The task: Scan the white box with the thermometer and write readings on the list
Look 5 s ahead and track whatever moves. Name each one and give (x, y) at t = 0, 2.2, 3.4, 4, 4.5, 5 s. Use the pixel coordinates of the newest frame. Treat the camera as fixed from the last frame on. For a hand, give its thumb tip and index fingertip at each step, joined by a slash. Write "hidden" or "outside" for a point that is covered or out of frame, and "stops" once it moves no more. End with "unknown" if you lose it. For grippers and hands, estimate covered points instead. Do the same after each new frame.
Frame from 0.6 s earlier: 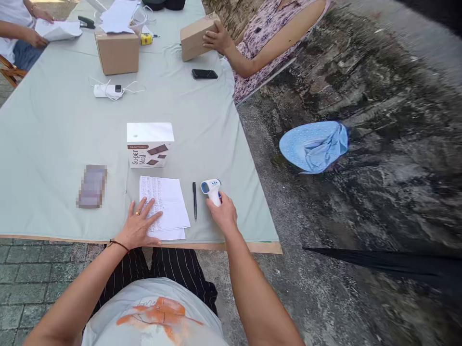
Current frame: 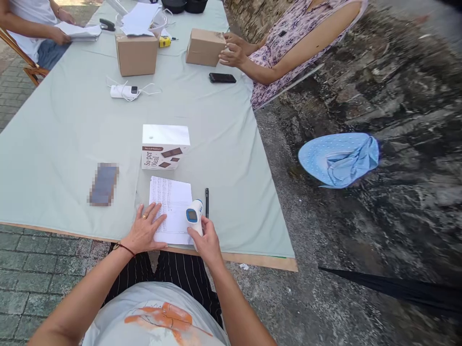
white and blue infrared thermometer: (194, 218) (195, 216) (172, 196) (174, 201) (205, 211) (231, 193)
white Super Meal box: (165, 147) (163, 145) (164, 168) (164, 166) (163, 165) (165, 163)
left hand: (166, 245)/(166, 217) (156, 163)/(148, 146) (150, 181)/(148, 172) (152, 183)/(146, 170) (152, 181)/(147, 171) (153, 179)/(145, 165)
right hand: (189, 226)/(196, 216) (189, 219)/(184, 215) (165, 199)/(164, 198) (164, 205)/(167, 206) (188, 216)/(188, 212) (219, 199)/(227, 194)

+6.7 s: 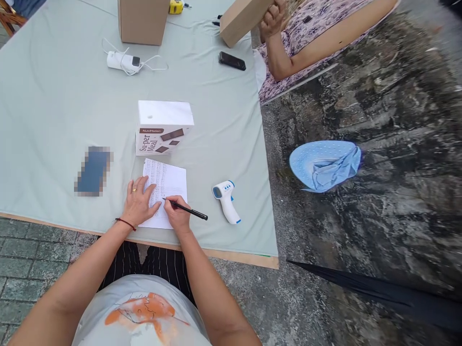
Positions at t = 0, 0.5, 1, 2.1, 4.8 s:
black pen: (186, 209) (182, 207) (183, 207) (183, 207) (201, 203)
right hand: (167, 201)/(166, 200) (165, 199)/(164, 200) (166, 200)/(164, 200) (168, 199)/(166, 200) (216, 201)/(227, 194)

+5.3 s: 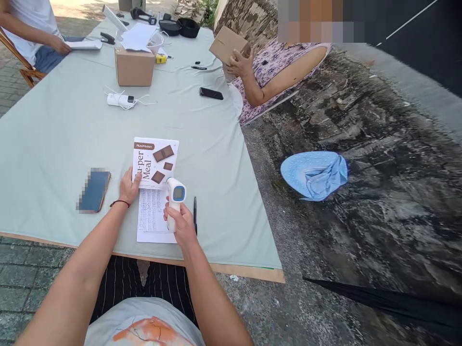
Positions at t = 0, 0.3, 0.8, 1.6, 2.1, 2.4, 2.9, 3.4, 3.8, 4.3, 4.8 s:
white and blue infrared thermometer: (174, 200) (160, 195) (161, 192) (177, 208) (204, 210) (220, 212) (220, 218) stops
white Super Meal box: (154, 163) (156, 163) (156, 163) (155, 162) (155, 162) (156, 163) (155, 152) stops
black pen: (195, 215) (195, 215) (195, 215) (195, 215) (195, 215) (195, 215) (195, 215) (200, 218) (201, 229) (186, 223) (181, 221)
left hand: (140, 172)/(141, 168) (142, 173)/(142, 169) (143, 174)/(142, 169) (142, 172)/(141, 167) (142, 172)/(141, 167) (147, 174)/(142, 166) (146, 167)/(139, 154) (139, 171)/(129, 158) (142, 207)/(139, 191) (153, 221)/(145, 200) (154, 222)/(148, 201)
right hand: (168, 208)/(167, 202) (154, 199)/(155, 200) (155, 197)/(156, 196) (170, 217)/(168, 213) (197, 219)/(200, 209) (213, 219)/(224, 212) (191, 214)/(197, 207) (200, 215)/(194, 206) (188, 221)/(188, 214) (170, 218)/(170, 218) (166, 216)/(165, 216)

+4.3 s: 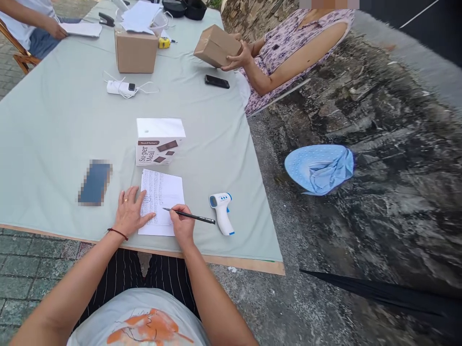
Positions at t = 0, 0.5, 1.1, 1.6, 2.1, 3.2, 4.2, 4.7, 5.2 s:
white and blue infrared thermometer: (222, 211) (222, 211) (222, 211) (222, 211) (222, 211) (222, 211) (222, 211) (219, 204) (214, 199)
white Super Meal box: (160, 141) (160, 141) (160, 141) (160, 141) (160, 141) (160, 141) (160, 141) (157, 138) (158, 164)
black pen: (189, 215) (183, 214) (180, 213) (180, 214) (180, 214) (182, 214) (186, 205) (201, 208) (201, 208)
left hand: (154, 213)/(146, 192) (154, 215)/(149, 194) (154, 214)/(148, 194) (153, 213)/(147, 194) (151, 210)/(147, 194) (152, 210)/(149, 194) (145, 176)/(131, 155) (148, 157)/(139, 143) (140, 168)/(140, 166)
right hand: (171, 211)/(171, 210) (167, 209)/(165, 209) (165, 209)/(164, 210) (166, 209)/(164, 210) (166, 209)/(165, 210) (168, 209)/(167, 210) (195, 198)/(183, 190) (210, 213)/(225, 207) (206, 205)/(214, 200)

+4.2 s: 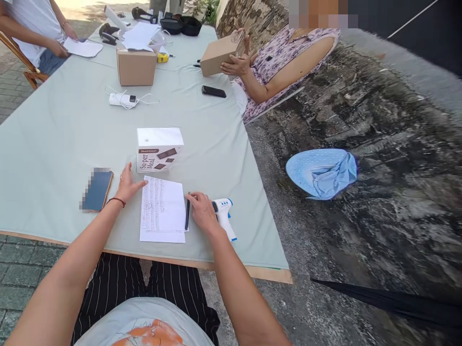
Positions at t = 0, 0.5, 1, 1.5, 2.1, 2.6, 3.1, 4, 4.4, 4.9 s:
white and blue infrared thermometer: (224, 216) (221, 210) (215, 204) (195, 203) (162, 202) (162, 204) (185, 219) (222, 204) (224, 213) (224, 213)
white Super Meal box: (159, 150) (157, 146) (158, 171) (155, 172) (156, 171) (155, 170) (156, 169) (155, 155) (157, 151) (159, 148)
black pen: (188, 211) (202, 214) (202, 214) (202, 214) (202, 214) (202, 214) (202, 214) (202, 214) (202, 206) (187, 224)
left hand: (147, 183)/(133, 162) (149, 164)/(140, 151) (141, 175)/(142, 173) (140, 180)/(140, 173) (141, 181)/(140, 173) (141, 180)/(140, 172) (140, 179)/(139, 172) (146, 170)/(141, 160) unknown
right hand: (197, 204)/(184, 196) (213, 219)/(227, 213) (207, 211)/(216, 206) unknown

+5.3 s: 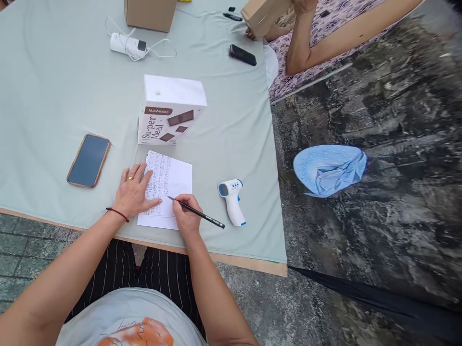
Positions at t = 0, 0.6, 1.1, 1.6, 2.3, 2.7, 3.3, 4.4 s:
black pen: (196, 212) (192, 210) (191, 211) (190, 210) (190, 211) (191, 210) (192, 211) (197, 198)
right hand: (174, 201)/(174, 201) (171, 201)/(169, 202) (171, 201)/(169, 203) (171, 201)/(169, 202) (172, 201)/(170, 203) (172, 201)/(170, 202) (173, 200)/(171, 202) (206, 190)/(196, 179)

